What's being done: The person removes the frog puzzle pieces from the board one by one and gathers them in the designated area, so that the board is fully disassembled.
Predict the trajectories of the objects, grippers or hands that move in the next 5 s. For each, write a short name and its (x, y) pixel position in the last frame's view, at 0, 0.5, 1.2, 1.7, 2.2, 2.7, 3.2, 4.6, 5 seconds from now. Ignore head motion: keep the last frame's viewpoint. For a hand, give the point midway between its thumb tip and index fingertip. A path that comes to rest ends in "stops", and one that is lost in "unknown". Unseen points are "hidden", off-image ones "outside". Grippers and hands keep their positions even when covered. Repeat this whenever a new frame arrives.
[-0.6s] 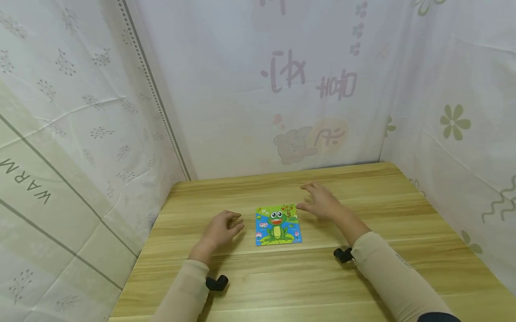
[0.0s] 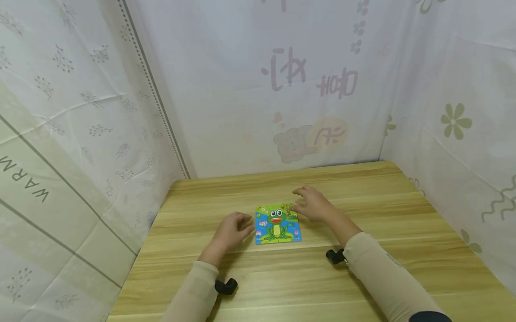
left hand: (247, 225) (254, 229) stops
right hand: (287, 201) (279, 207) (270, 211) (265, 215) (262, 214) (262, 215) (261, 215) (263, 210) (263, 210)

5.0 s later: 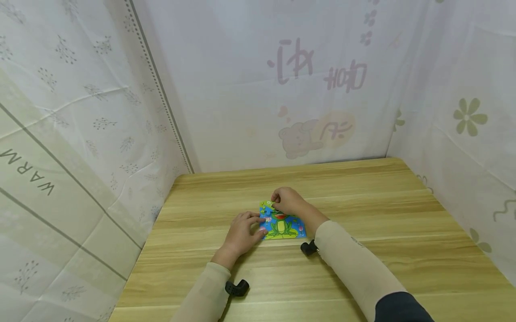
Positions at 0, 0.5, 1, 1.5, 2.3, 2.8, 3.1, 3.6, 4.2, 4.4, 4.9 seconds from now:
green and blue corner puzzle piece: (268, 207) (272, 206) (281, 203) (290, 203) (303, 205) (309, 206) stops
right hand: (267, 206) (271, 205) (280, 202) (289, 201) (303, 203) (308, 203) stops

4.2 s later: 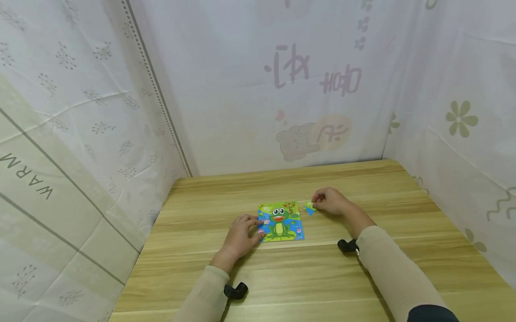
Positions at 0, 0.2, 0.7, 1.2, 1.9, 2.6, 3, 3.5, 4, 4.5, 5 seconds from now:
right hand: (308, 205) (309, 205) (309, 206) (309, 205) (303, 200) (288, 205) (281, 209) (278, 212) stops

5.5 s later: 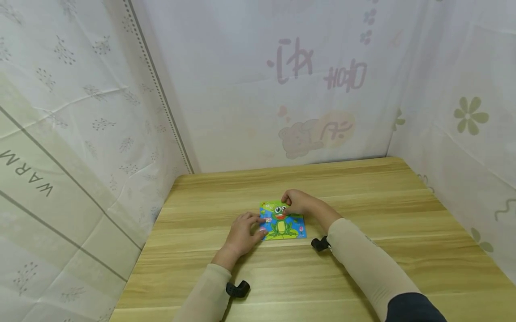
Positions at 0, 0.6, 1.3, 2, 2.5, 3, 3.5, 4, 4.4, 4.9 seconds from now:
frog eyes puzzle piece: (280, 207) (280, 207) (280, 208) (281, 207) (281, 207) (281, 207) (281, 206) (282, 206) (289, 203) (302, 202)
right hand: (277, 209) (277, 210) (277, 210) (278, 208) (279, 206) (279, 205) (280, 205) (282, 204) (288, 201) (302, 201)

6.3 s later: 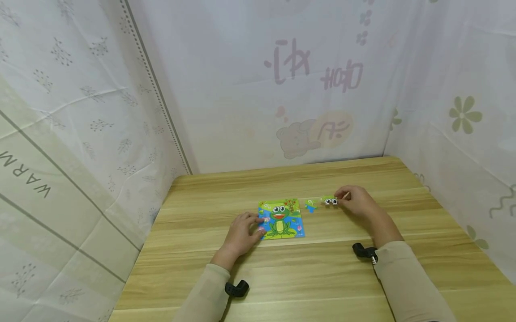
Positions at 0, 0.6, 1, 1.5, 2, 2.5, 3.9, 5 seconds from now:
right hand: (332, 201) (332, 203) (332, 203) (333, 203) (333, 203) (327, 200) (291, 207) (286, 210)

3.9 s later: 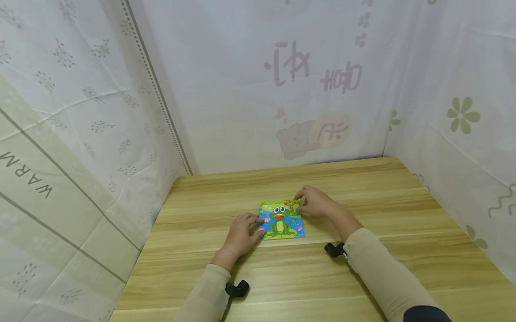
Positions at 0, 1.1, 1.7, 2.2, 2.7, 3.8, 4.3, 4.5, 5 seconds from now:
green corner puzzle piece with red markings: (293, 206) (293, 206) (291, 206) (290, 205) (291, 206) (292, 205) (294, 205) (296, 204) (305, 202)
right hand: (291, 207) (286, 211) (286, 211) (284, 209) (286, 209) (287, 208) (290, 206) (293, 205) (303, 203)

